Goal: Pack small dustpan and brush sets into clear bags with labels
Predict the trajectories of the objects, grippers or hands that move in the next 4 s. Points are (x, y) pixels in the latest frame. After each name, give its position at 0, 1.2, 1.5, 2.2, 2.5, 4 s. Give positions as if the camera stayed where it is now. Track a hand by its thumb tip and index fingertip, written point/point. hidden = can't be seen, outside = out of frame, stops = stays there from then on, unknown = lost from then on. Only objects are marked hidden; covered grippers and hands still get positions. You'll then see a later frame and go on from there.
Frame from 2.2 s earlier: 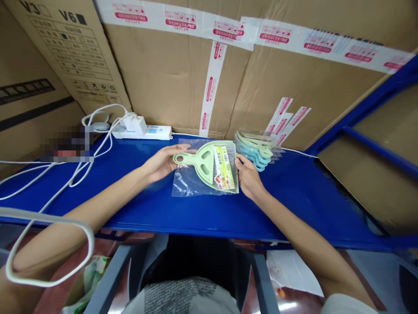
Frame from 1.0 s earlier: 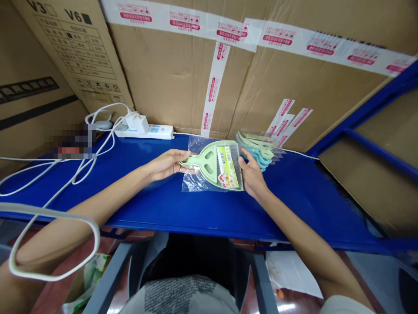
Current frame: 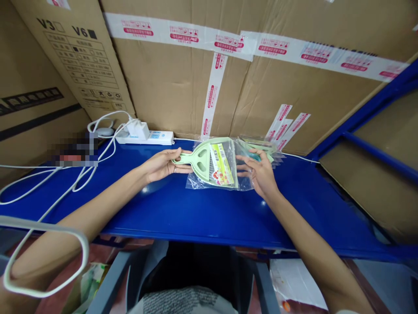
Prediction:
green dustpan and brush set: (209, 162) (212, 168) (212, 169) (212, 170) (212, 167) (261, 139)
clear plastic bag: (217, 164) (219, 170) (218, 171) (219, 172) (219, 170) (260, 137)
yellow-green paper label: (221, 164) (222, 170) (222, 172) (222, 172) (222, 169) (261, 134)
left hand: (184, 150)/(193, 154) (187, 154)/(195, 158) (188, 154)/(196, 158) (189, 156)/(197, 160) (188, 154)/(196, 158) (189, 149)/(199, 163)
right hand: (242, 157)/(247, 153) (224, 176)/(225, 159) (225, 177)/(220, 161) (225, 175)/(220, 159) (229, 167)/(224, 156) (264, 129)/(260, 131)

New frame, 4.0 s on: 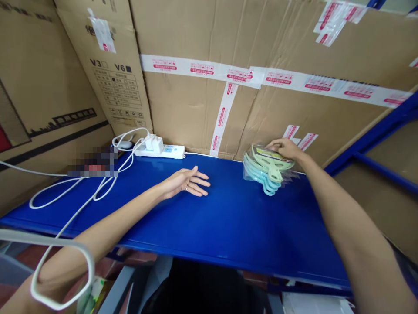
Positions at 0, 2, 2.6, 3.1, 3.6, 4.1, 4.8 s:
left hand: (201, 166)/(209, 179) (204, 175)/(203, 183) (202, 184)/(201, 189) (198, 176)/(200, 176) (198, 178)/(200, 178) stops
right hand: (272, 148)/(267, 149) (243, 232)/(240, 233) (241, 186)/(233, 185) (238, 185)/(232, 184) (218, 266)/(200, 213) (219, 222)/(208, 209) (266, 173)/(278, 162)

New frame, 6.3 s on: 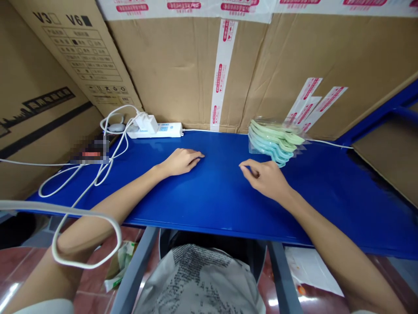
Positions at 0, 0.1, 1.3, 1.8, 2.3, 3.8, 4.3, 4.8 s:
green dustpan and brush set: (277, 133) (277, 133) (277, 133) (271, 133) (272, 133) (280, 128) (269, 138) (254, 152)
green dustpan and brush set: (276, 140) (276, 140) (276, 140) (269, 138) (271, 138) (279, 135) (268, 150) (254, 172)
clear plastic bag: (276, 131) (276, 131) (276, 131) (269, 130) (271, 130) (276, 126) (263, 138) (246, 154)
clear plastic bag: hidden hidden hidden hidden hidden (274, 135) (263, 153) (249, 177)
left hand: (197, 159)/(203, 157) (197, 159)/(203, 157) (187, 161)/(188, 168) (188, 161)/(189, 168) (189, 161)/(189, 169) (189, 162)/(189, 169) (188, 160)/(194, 166) (192, 156)/(205, 146)
right hand: (243, 167)/(240, 169) (239, 170)/(237, 173) (281, 143)/(276, 138) (277, 144)/(289, 136) (276, 144)/(290, 134) (287, 135)/(297, 131) unknown

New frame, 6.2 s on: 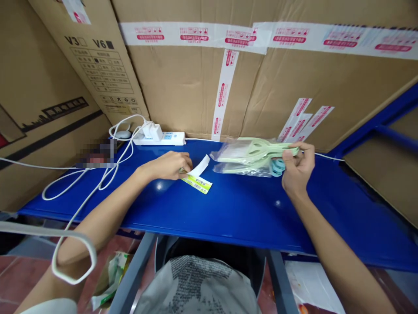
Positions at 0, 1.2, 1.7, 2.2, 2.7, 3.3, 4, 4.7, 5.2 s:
green dustpan and brush set: (255, 151) (227, 158) stops
green dustpan and brush set: (251, 165) (225, 165) stops
clear plastic bag: (245, 151) (217, 156) stops
clear plastic bag: (243, 167) hidden hidden hidden hidden hidden hidden (213, 172) (213, 172)
yellow-green paper label: (199, 167) (230, 172) (224, 183) (221, 179) (222, 178) (221, 177) (222, 178) (302, 195) (293, 199)
yellow-green paper label: (197, 183) (222, 187) (221, 187) (221, 186) (221, 183) (220, 182) (221, 184) (303, 196) (294, 201)
left hand: (188, 174)/(189, 176) (212, 173)/(216, 172) (214, 180)/(222, 182) (207, 178)/(212, 174) (206, 174)/(212, 173) (206, 172)/(209, 173) (207, 171)/(211, 164) (204, 165)/(206, 158) (202, 164)/(205, 158)
right hand: (283, 149)/(290, 148) (232, 188)/(232, 166) (232, 185)/(223, 176) (235, 183)/(228, 180) (237, 180)/(231, 180) (239, 181)/(236, 182) (231, 186)/(230, 182) (300, 200)/(313, 194) (294, 202)/(309, 194)

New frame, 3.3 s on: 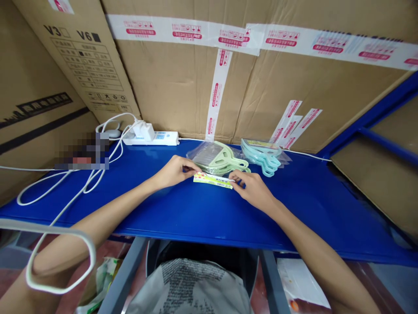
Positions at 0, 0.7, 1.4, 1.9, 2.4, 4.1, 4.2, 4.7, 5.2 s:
green dustpan and brush set: (221, 159) (221, 159) (221, 159) (221, 159) (218, 157) (162, 167) (169, 184) (202, 208) (200, 206)
green dustpan and brush set: (220, 167) (220, 167) (220, 167) (220, 167) (220, 167) (220, 167) (220, 167) (220, 167) (214, 162)
clear plastic bag: (210, 156) (210, 156) (210, 156) (210, 156) (211, 157) (219, 143) (216, 152) (209, 158) (207, 158)
clear plastic bag: hidden hidden (205, 174) (205, 174) (205, 174) (205, 174) (205, 174) (205, 174) (192, 165)
yellow-green paper label: (214, 178) (215, 179) (292, 194) (284, 199) hidden (285, 197) stops
yellow-green paper label: (213, 182) (214, 184) (293, 196) (285, 200) hidden hidden hidden hidden hidden
left hand: (199, 172)/(202, 173) (200, 172)/(205, 165) (197, 165)/(199, 158) (195, 164)/(198, 158) (190, 158)/(193, 157) (167, 146)/(162, 149) (176, 161)/(171, 164) (193, 195)/(187, 187) (192, 195)/(187, 186)
right hand: (232, 181)/(229, 183) (224, 186)/(224, 182) (291, 199)/(302, 193) (285, 201)/(298, 194) (236, 164)/(238, 164) (247, 148)/(242, 157) (240, 148)/(238, 157) (235, 159)/(233, 161) (232, 158)/(230, 158)

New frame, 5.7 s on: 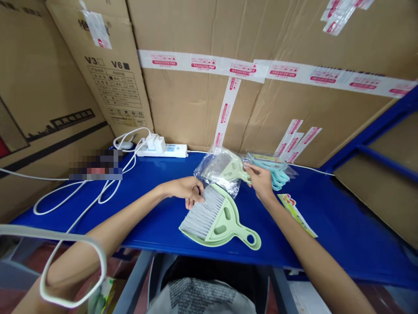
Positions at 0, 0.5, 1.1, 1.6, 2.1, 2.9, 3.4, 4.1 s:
green dustpan and brush set: (217, 219) (223, 227) stops
green dustpan and brush set: (229, 168) (244, 165) (233, 176) (223, 190) (224, 208) (219, 210) stops
clear plastic bag: (220, 167) (230, 164) (223, 170) (280, 145) (244, 161) (217, 163) (221, 165) (215, 165)
clear plastic bag: (220, 176) (255, 176) (249, 181) (289, 157) (285, 177) (232, 173) (238, 175) (236, 176)
left hand: (207, 205)/(201, 197) (199, 156)/(199, 155) (204, 168)/(201, 169) (201, 178)/(200, 180) (209, 192)/(202, 193) (201, 167)/(194, 142) (206, 170)/(199, 146) (203, 164)/(190, 135)
right hand: (245, 166)/(242, 164) (259, 160)/(258, 157) (254, 165)/(250, 162) (308, 156)/(313, 153) (274, 158)/(270, 158) (238, 179)/(235, 161) (240, 178)/(236, 162) (241, 175)/(245, 161)

